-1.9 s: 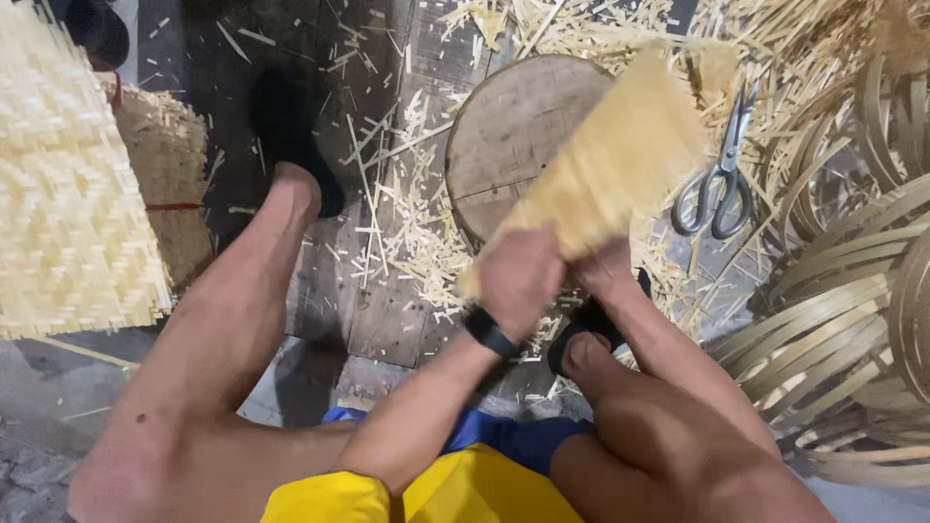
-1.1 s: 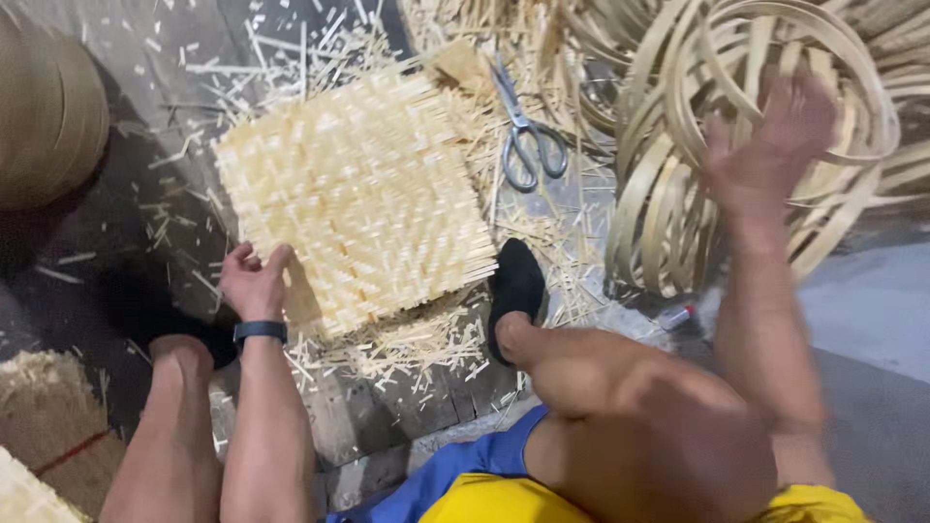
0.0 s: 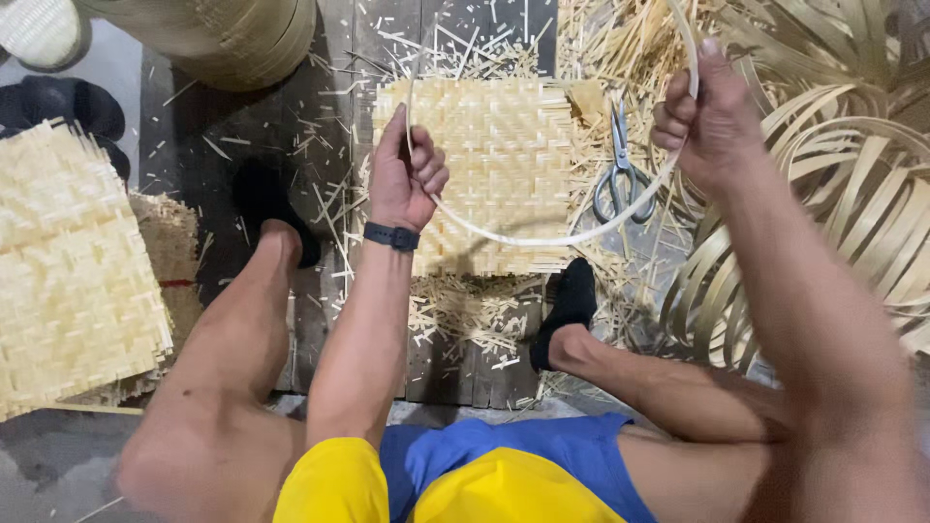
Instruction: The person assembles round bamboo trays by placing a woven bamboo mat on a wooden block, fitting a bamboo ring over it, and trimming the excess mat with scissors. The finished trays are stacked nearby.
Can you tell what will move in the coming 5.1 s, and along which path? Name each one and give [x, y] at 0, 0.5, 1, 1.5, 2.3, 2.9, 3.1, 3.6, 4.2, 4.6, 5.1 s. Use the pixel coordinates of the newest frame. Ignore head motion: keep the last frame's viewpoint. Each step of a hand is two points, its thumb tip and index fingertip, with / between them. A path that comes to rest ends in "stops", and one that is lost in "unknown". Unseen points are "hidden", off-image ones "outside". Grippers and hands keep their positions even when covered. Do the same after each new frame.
square woven bamboo mat: [480, 174] [480, 174] [480, 174] [480, 174] [480, 174] [480, 174] [480, 174] [480, 174] [480, 174] [480, 174] [474, 146]
thin bamboo ring: [549, 105] [490, 167] [504, 165] [494, 142] [496, 185] [470, 149] [471, 166] [476, 191] stops
left hand: [395, 113]/[415, 139] [440, 155]/[455, 184] [371, 109]/[393, 139] [356, 122]/[376, 151] [375, 142]/[382, 173] [344, 151]/[362, 161] [366, 164]/[368, 167] [392, 199]/[382, 194] [395, 199]/[387, 196] [398, 202]/[389, 198] [433, 152]/[420, 145]
right hand: [712, 34]/[686, 94] [661, 56]/[630, 52] [630, 94]/[609, 133] [630, 97]/[610, 138] [606, 119]/[596, 95] [574, 152]/[576, 131] [562, 167]/[563, 153] [557, 182]/[560, 173] [556, 182]/[563, 176] [555, 188]/[556, 185] [453, 258]/[462, 200]

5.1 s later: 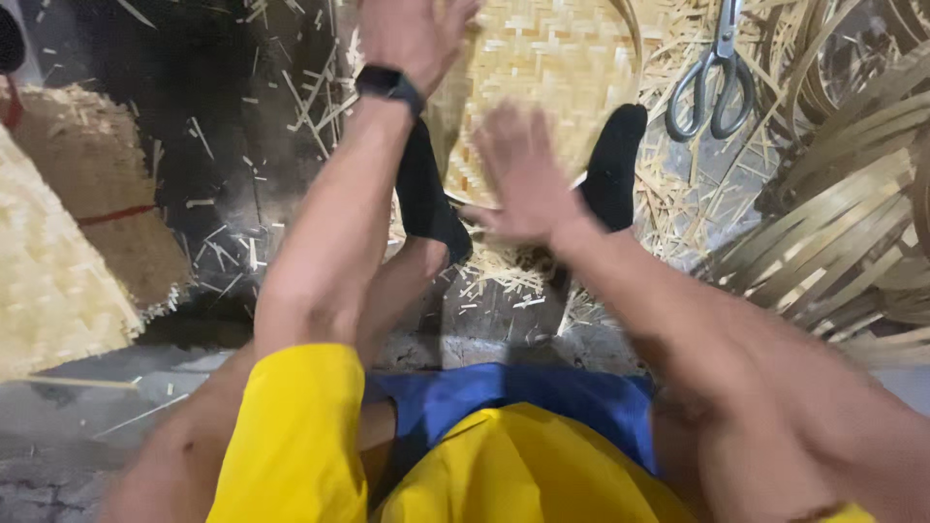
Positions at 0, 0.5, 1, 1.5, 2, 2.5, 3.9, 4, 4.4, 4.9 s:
square woven bamboo mat: [530, 80] [527, 64] outside [568, 53] [561, 93] outside [530, 128] [546, 107] [599, 78] [601, 111]
thin bamboo ring: [526, 87] [529, 88] [521, 89] [522, 105] [523, 119] [518, 100] [501, 116] [505, 109] [534, 99] [529, 128]
round wooden block: hidden hidden hidden hidden hidden hidden hidden hidden [534, 99] [529, 125]
left hand: [460, 16]/[440, 3] outside outside outside outside/[492, 2] outside [373, 67]/[402, 76] [373, 61]/[403, 65] [387, 39]/[425, 38] [500, 153]/[466, 98]
right hand: [477, 193]/[497, 110] [465, 210]/[468, 148] outside outside/[612, 31] [622, 9]/[607, 48] outside [626, 97]/[591, 106] [643, 83]/[603, 80] [686, 83]/[640, 83] [539, 117]/[544, 49]

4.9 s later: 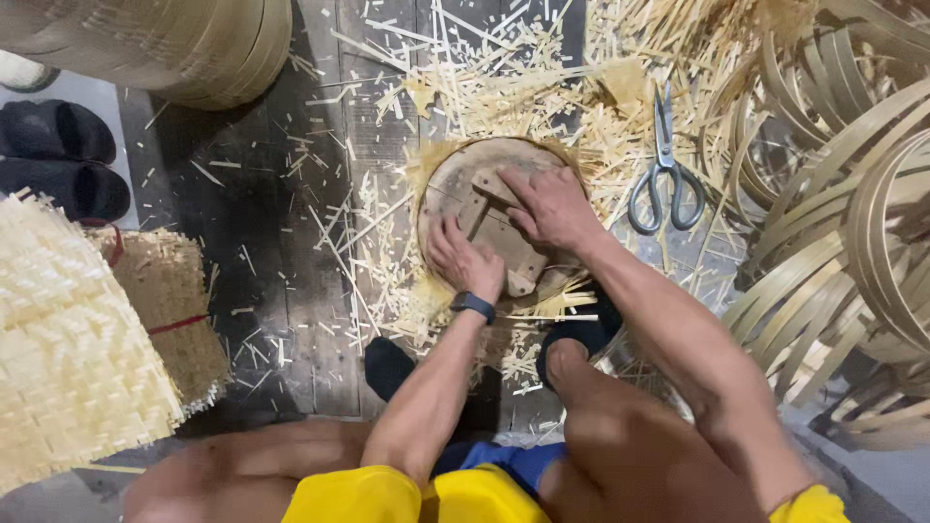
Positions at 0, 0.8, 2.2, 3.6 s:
square woven bamboo mat: [501, 225] [499, 222] [495, 217] [483, 220]
thin bamboo ring: [503, 227] [500, 225] [497, 217] [485, 222]
metal scissors: [666, 167] [664, 173] [594, 184] [577, 180]
left hand: [483, 248]/[448, 208] [554, 214]/[493, 174] [541, 241]/[523, 175] [539, 246]/[493, 202]
right hand: [509, 217]/[503, 167] [651, 219]/[677, 198] [600, 203]/[622, 186] [584, 202]/[607, 186]

